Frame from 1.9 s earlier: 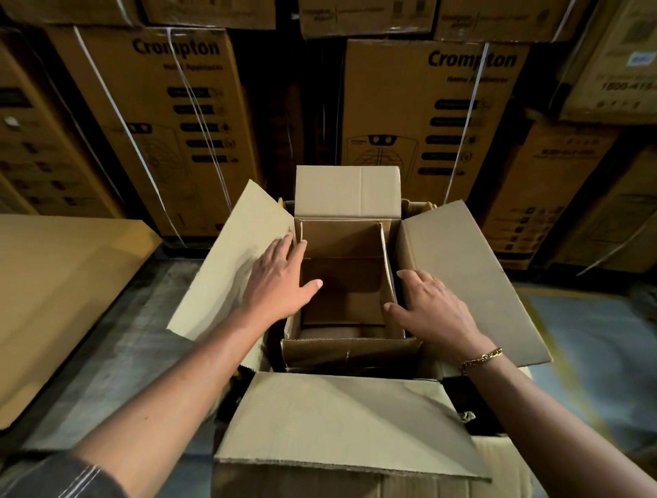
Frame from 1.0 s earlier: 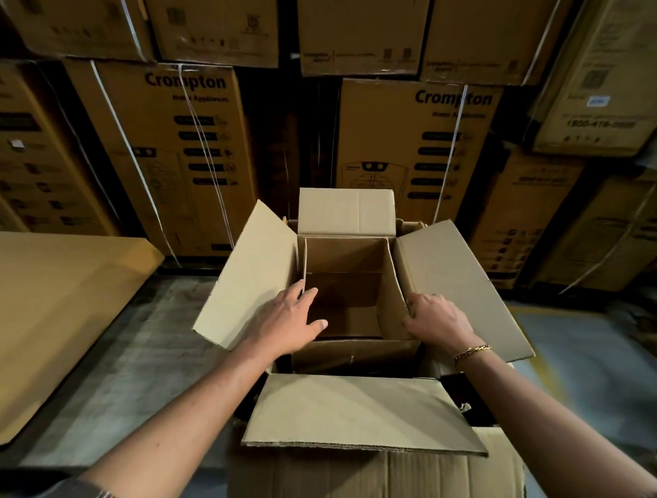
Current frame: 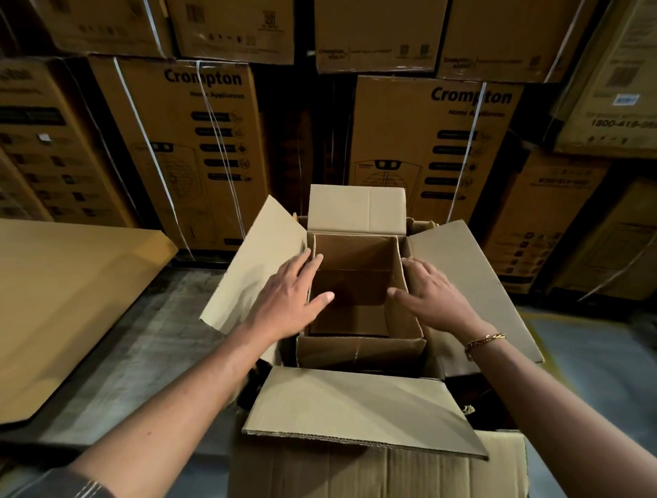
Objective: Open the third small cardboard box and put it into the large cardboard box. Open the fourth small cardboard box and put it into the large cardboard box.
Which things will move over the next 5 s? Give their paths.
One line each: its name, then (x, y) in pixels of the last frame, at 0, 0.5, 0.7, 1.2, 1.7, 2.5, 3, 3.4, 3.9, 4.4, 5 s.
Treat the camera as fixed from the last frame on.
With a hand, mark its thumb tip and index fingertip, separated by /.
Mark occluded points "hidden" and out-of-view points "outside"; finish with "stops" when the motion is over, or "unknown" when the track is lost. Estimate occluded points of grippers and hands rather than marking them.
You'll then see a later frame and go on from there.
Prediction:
small yellow-brown cardboard box with white labels: hidden outside outside outside outside outside outside outside outside outside (211, 78)
left hand: (331, 289)/(319, 249) (134, 207)/(120, 174) outside outside outside outside outside outside outside outside (127, 117)/(178, 90)
right hand: (390, 287)/(402, 256) (236, 198)/(261, 168) (94, 177)/(137, 146) outside outside outside outside outside outside outside (173, 119)/(258, 99)

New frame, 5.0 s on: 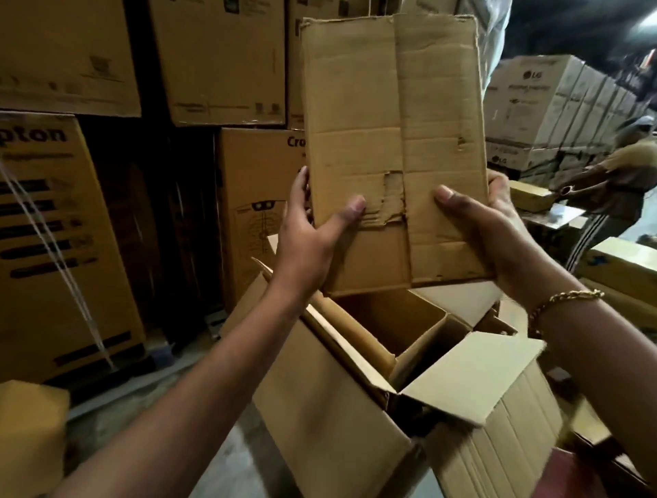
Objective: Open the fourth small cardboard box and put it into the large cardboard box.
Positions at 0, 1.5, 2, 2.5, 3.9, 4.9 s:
small yellow-brown cardboard box with white labels: (396, 156) (417, 255) (391, 289) (370, 310) (382, 301) (390, 318)
left hand: (363, 198)/(308, 166) (420, 228)/(382, 246) (396, 291)/(365, 276) (384, 333)/(359, 321) (370, 327)/(354, 319) (433, 357)/(387, 356)
right hand: (437, 192)/(465, 170) (453, 216)/(418, 227) (415, 278)/(402, 257) (405, 321)/(393, 305) (413, 292)/(420, 301) (441, 341)/(420, 334)

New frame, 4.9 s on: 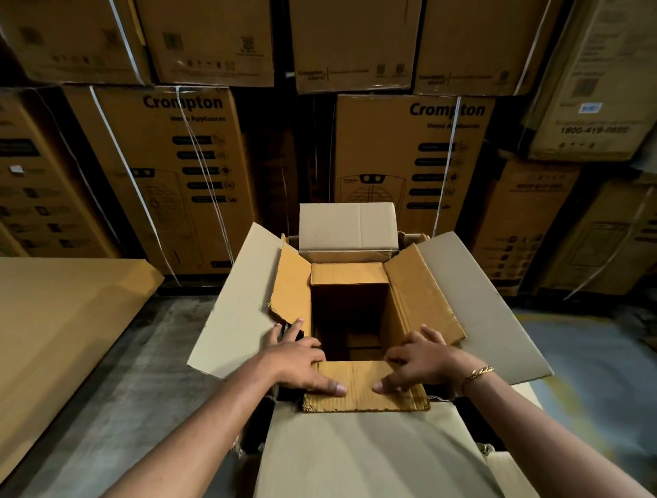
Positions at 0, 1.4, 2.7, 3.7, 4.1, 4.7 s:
small yellow-brown cardboard box with white labels: (357, 327) (354, 310) (354, 313) (354, 325) (353, 316) (352, 308)
left hand: (345, 391)/(323, 363) (332, 279)/(323, 240) (337, 324)/(309, 287) (348, 344)/(315, 315) (339, 342)/(310, 304) (331, 270)/(312, 240)
right hand: (373, 380)/(380, 363) (363, 285)/(366, 250) (381, 333)/(397, 281) (377, 353)/(392, 310) (380, 335)/(385, 306) (369, 263)/(380, 247)

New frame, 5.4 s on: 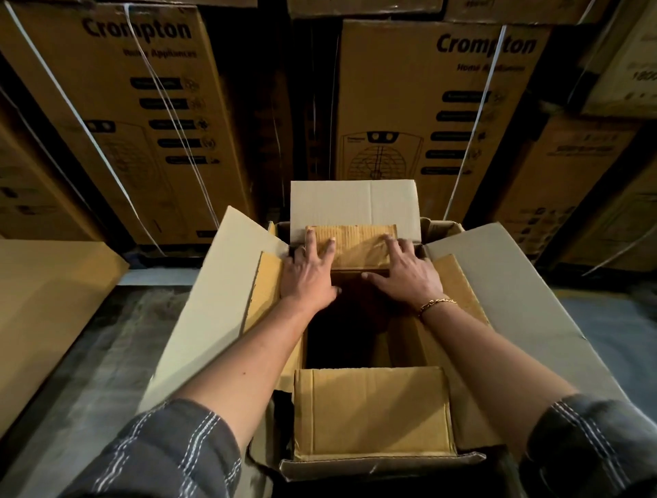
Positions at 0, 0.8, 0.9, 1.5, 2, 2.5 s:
small yellow-brown cardboard box with white labels: (364, 337) (364, 338) (365, 340) (367, 344) (378, 390) (384, 398)
left hand: (339, 289)/(331, 236) (330, 281)/(331, 237) (338, 290)/(332, 239) (359, 333)/(334, 304) outside/(322, 430) outside/(314, 403)
right hand: (364, 274)/(386, 234) (368, 279)/(382, 243) (370, 281)/(385, 243) (381, 326)/(397, 335) outside/(434, 410) outside/(435, 397)

